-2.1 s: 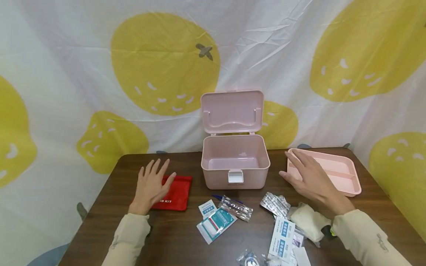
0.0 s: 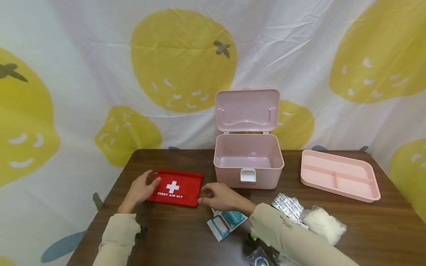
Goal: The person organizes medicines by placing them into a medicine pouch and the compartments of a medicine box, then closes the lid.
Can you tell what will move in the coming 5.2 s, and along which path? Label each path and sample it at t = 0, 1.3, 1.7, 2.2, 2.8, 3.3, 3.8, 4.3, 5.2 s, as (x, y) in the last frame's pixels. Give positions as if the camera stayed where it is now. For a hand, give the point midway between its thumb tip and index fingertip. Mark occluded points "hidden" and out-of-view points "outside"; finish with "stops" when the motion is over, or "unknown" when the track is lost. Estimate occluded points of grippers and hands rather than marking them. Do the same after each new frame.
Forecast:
red first aid pouch: (174, 188) (175, 191) (174, 194) (175, 193) (182, 197) (183, 200) (184, 201) (184, 201) (181, 203)
left hand: (161, 173) (159, 181) (160, 185) (160, 186) (163, 193) (169, 190) (174, 191) (176, 195) (174, 198)
right hand: (203, 193) (203, 184) (202, 185) (203, 185) (209, 186) (211, 188) (214, 186) (204, 191) (190, 203)

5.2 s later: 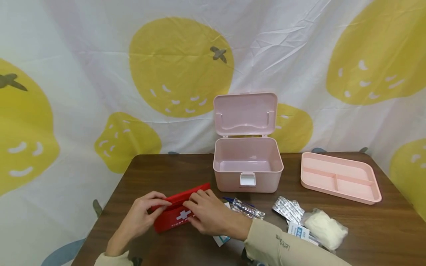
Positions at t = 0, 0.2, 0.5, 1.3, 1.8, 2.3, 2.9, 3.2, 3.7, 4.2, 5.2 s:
teal and white flat packet: (222, 239) (222, 239) (222, 239) (222, 239) (222, 239) (222, 239) (222, 239) (222, 239) (222, 223) (233, 226) (234, 213)
long silver foil medicine pack: (248, 209) (248, 209) (248, 209) (248, 209) (248, 209) (248, 209) (247, 211) (251, 209) (257, 207) (260, 202) hidden
right hand: (190, 208) (192, 212) (193, 215) (210, 203) (233, 197) (244, 198) (241, 206) (230, 216) (225, 215) (235, 219) (235, 203)

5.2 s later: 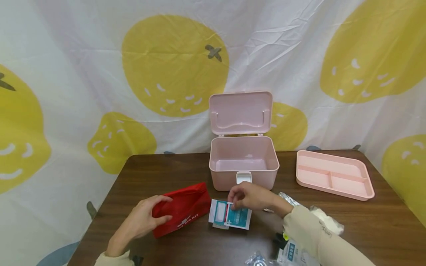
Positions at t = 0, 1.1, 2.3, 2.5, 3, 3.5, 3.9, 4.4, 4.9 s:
teal and white flat packet: (230, 215) (181, 193) (176, 211) (177, 211) (176, 211) (179, 215) (183, 214) stops
right hand: (232, 202) (192, 185) (188, 201) (188, 202) (188, 202) (190, 199) (200, 195) (221, 201) (226, 202)

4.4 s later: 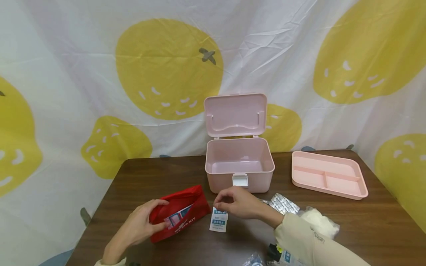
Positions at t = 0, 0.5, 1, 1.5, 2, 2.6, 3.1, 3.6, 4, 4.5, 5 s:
small white and blue wipe sachet: (220, 211) (220, 211) (219, 211) (218, 211) (218, 212) (219, 213) (223, 212) (218, 203) (211, 199) (198, 198) (184, 201)
right hand: (218, 203) (222, 204) (219, 208) (219, 215) (219, 216) (219, 207) (223, 205) (219, 196) (212, 192) (200, 191) (186, 194)

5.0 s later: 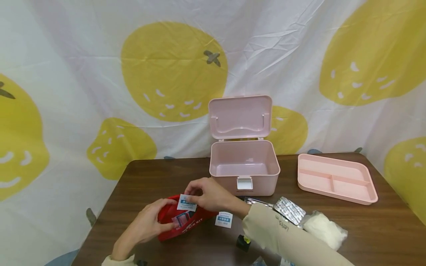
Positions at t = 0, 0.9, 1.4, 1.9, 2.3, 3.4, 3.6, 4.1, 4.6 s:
small white and blue wipe sachet: (188, 203) (183, 214) (184, 217) hidden hidden hidden hidden hidden hidden
right hand: (190, 196) (189, 208) (190, 206) (195, 200) (209, 196) (223, 208) (223, 209) (224, 213) (225, 216)

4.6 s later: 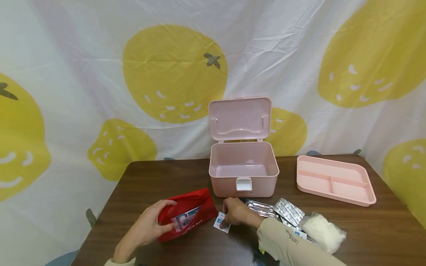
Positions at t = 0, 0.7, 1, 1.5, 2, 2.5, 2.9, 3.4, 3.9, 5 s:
small white and blue wipe sachet: (222, 222) (225, 217) (225, 216) (225, 215) (223, 204) (213, 198) (200, 201) (192, 210) (191, 214) (189, 218)
left hand: (182, 210) (182, 209) (182, 210) (183, 210) (189, 209) stops
right hand: (224, 216) (228, 208) (228, 208) (229, 205) (225, 195) (215, 190) (203, 193) (194, 201) (195, 206) (196, 211)

